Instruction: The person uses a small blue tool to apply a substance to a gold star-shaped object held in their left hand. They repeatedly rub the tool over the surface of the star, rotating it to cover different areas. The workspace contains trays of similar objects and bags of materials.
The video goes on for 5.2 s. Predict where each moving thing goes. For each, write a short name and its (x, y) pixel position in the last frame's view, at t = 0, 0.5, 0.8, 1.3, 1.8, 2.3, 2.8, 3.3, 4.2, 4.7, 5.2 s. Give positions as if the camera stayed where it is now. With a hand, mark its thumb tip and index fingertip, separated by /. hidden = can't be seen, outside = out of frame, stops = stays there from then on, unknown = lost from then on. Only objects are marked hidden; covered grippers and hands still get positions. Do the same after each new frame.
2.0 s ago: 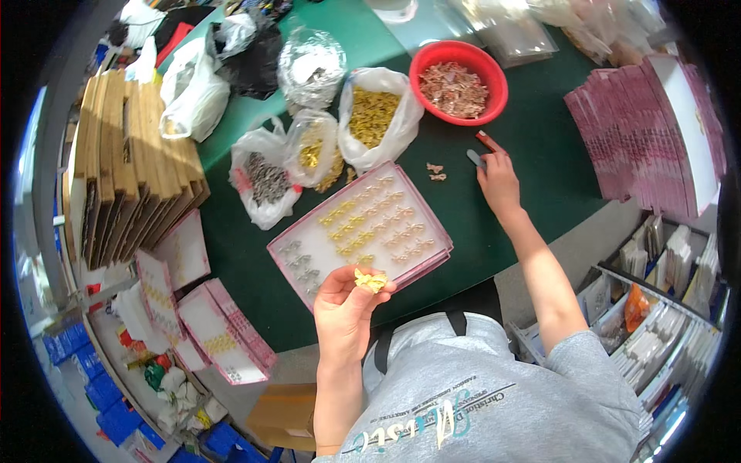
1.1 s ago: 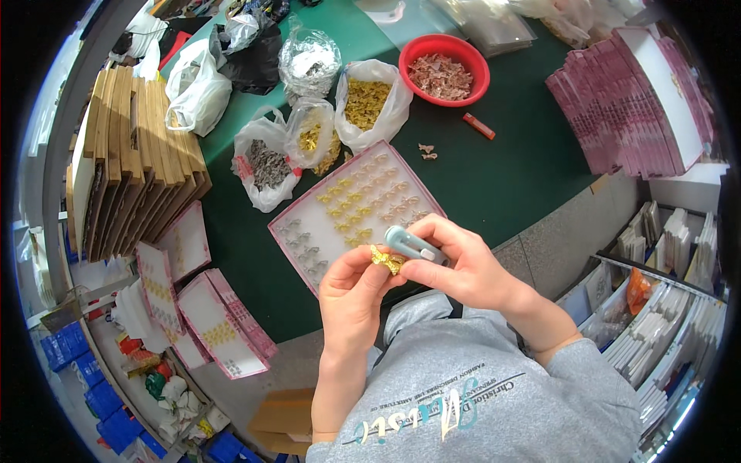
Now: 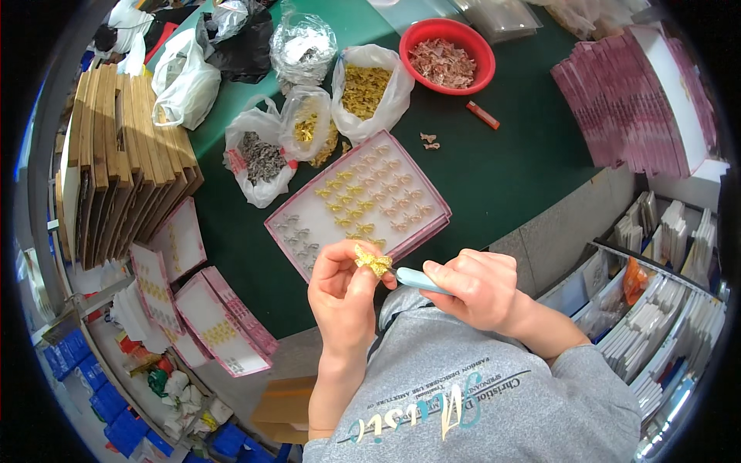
gold bow-shaped ornament: (373, 263) (378, 265) (379, 266) (390, 271) (387, 268) (380, 264) (385, 272) (387, 273) (376, 263) stops
left hand: (369, 265)/(363, 252) (376, 271)/(369, 257) (379, 270)/(371, 258) (389, 274)/(379, 266) (389, 274)/(375, 267) (380, 267)/(373, 258) (388, 275)/(372, 265) (387, 276)/(375, 267) (375, 268)/(369, 253) (377, 270)/(371, 257) (378, 271)/(371, 260)
right hand: (423, 288)/(431, 263) (421, 286)/(431, 262) (423, 281)/(430, 261) (426, 282)/(434, 264) (423, 277)/(430, 261) (424, 268)/(431, 255) (420, 279)/(428, 260) (427, 275)/(436, 259) (430, 272)/(419, 257) stops

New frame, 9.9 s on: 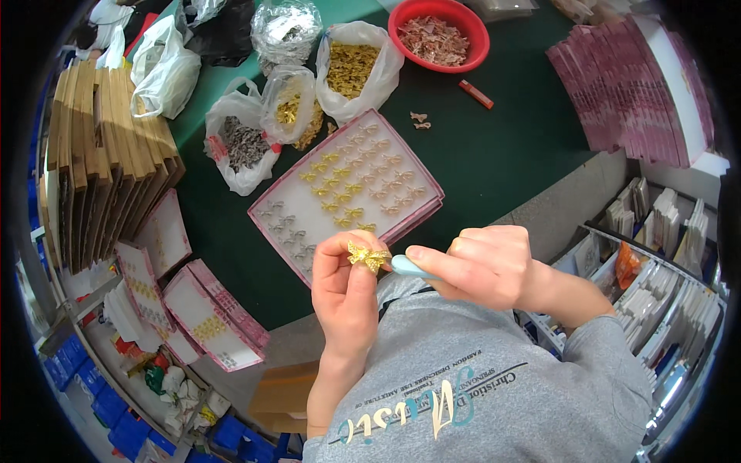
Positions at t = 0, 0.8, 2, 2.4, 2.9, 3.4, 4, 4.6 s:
gold bow-shaped ornament: (367, 256) (368, 258) (366, 255) (367, 258) (366, 259) (367, 263) (359, 251) (352, 248)
small light blue hand tool: (412, 269) (406, 268) (417, 265) (407, 269) (406, 268) (404, 269) (436, 234) (409, 258)
left hand: (369, 260)/(363, 249) (370, 263)/(364, 251) (369, 259)/(363, 247) (369, 263)/(363, 251) (370, 261)/(361, 250) (370, 265)/(359, 255) (362, 251)/(353, 239) (353, 249)/(344, 237)
right hand: (440, 266)/(419, 249) (439, 269)/(415, 249) (433, 263)/(423, 244) (430, 267)/(416, 249) (427, 265)/(412, 248) (437, 273)/(413, 252) (438, 244)/(433, 211) (422, 262)/(408, 236)

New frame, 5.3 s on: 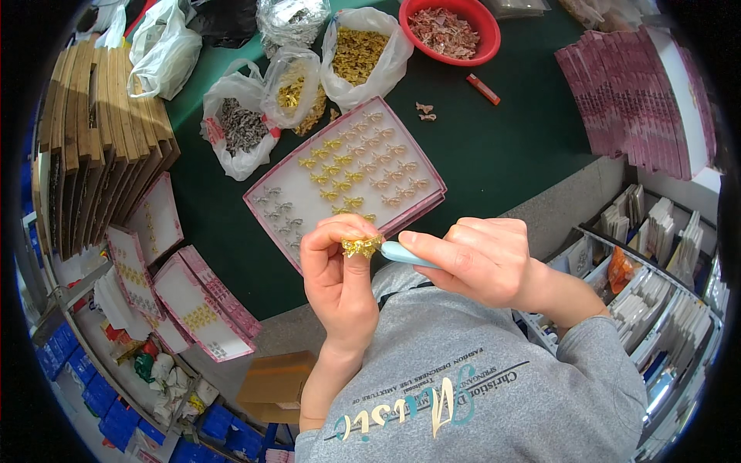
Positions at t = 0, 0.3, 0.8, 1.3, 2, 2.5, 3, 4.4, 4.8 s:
gold bow-shaped ornament: (361, 247) (362, 246) (365, 250) (371, 247) (372, 239) (376, 243) hidden (391, 250) (393, 245)
small light blue hand tool: (408, 256) (406, 255) (404, 258) (405, 254) (424, 251) (417, 256) (415, 257) (427, 259) (427, 257)
left hand: (366, 245)/(354, 235) (367, 246)/(356, 236) (369, 246)/(356, 240) (369, 246)/(362, 238) (370, 245)/(367, 227) (374, 247)/(370, 233) unknown
right hand: (427, 264)/(415, 235) (428, 263)/(414, 235) (434, 258)/(418, 238) (439, 257)/(418, 239) (444, 255)/(431, 231) (437, 262)/(427, 237) (434, 263)/(426, 238) (471, 267)/(442, 249) (475, 264)/(444, 249)

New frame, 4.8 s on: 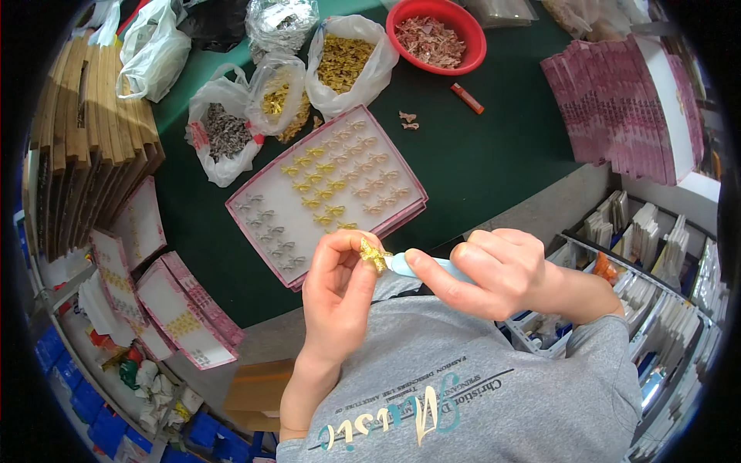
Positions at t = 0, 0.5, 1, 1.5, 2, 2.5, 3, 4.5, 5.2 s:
right hand: (456, 273)/(424, 258) (457, 271)/(426, 257) (449, 270)/(426, 248) (442, 267)/(420, 251) (439, 264)/(418, 250) (453, 278)/(425, 256) (453, 267)/(428, 245) (451, 266)/(423, 248) (441, 269)/(428, 247)

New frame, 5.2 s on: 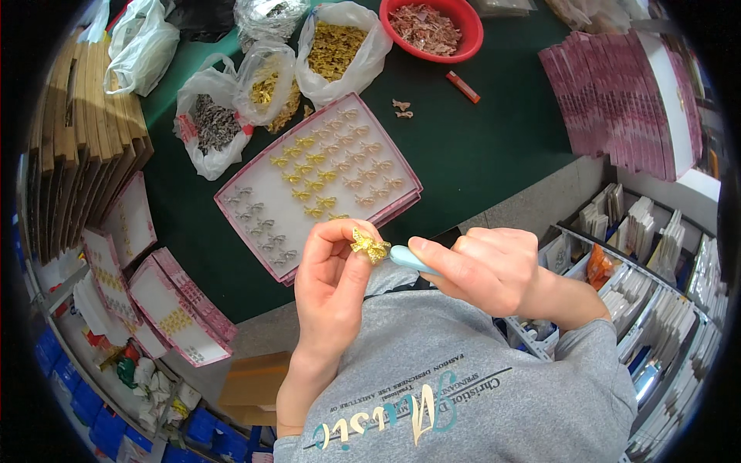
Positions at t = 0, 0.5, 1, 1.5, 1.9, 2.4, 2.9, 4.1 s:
gold bow-shaped ornament: (369, 245) (370, 247) (369, 250) (364, 240) (355, 239) (357, 244) stops
small light blue hand tool: (411, 260) (408, 261) (403, 260) (445, 207) (410, 254) (396, 258) stops
left hand: (368, 253)/(363, 234) (369, 251)/(362, 236) (368, 253)/(364, 241) (364, 246)/(361, 229) (358, 242)/(352, 227) stops
right hand: (437, 264)/(424, 242) (430, 263)/(420, 242) (439, 262)/(417, 242) (455, 212)/(456, 185) (430, 260)/(421, 235) (418, 263)/(409, 237) stops

